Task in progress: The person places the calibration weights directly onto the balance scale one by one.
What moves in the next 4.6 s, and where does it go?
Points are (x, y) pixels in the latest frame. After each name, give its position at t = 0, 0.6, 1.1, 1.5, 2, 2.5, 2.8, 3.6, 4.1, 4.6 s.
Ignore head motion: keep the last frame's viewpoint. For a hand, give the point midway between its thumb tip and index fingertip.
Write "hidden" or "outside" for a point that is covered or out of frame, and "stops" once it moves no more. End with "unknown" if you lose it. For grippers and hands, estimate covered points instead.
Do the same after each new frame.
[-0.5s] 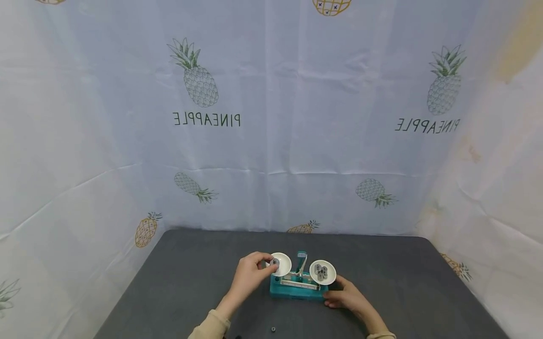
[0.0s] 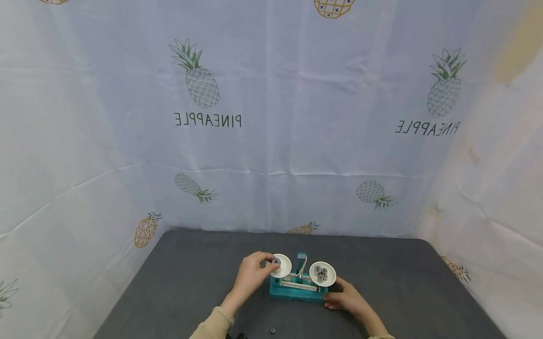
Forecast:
small silver calibration weight: (272, 331) (272, 331) (272, 331) (272, 331) (272, 331) (273, 330) (273, 329) (275, 293) (276, 269) (278, 273)
left hand: (277, 266) (277, 261) (273, 266) (280, 313) (275, 335) (272, 338) (273, 337) (270, 281) (276, 274) (278, 276)

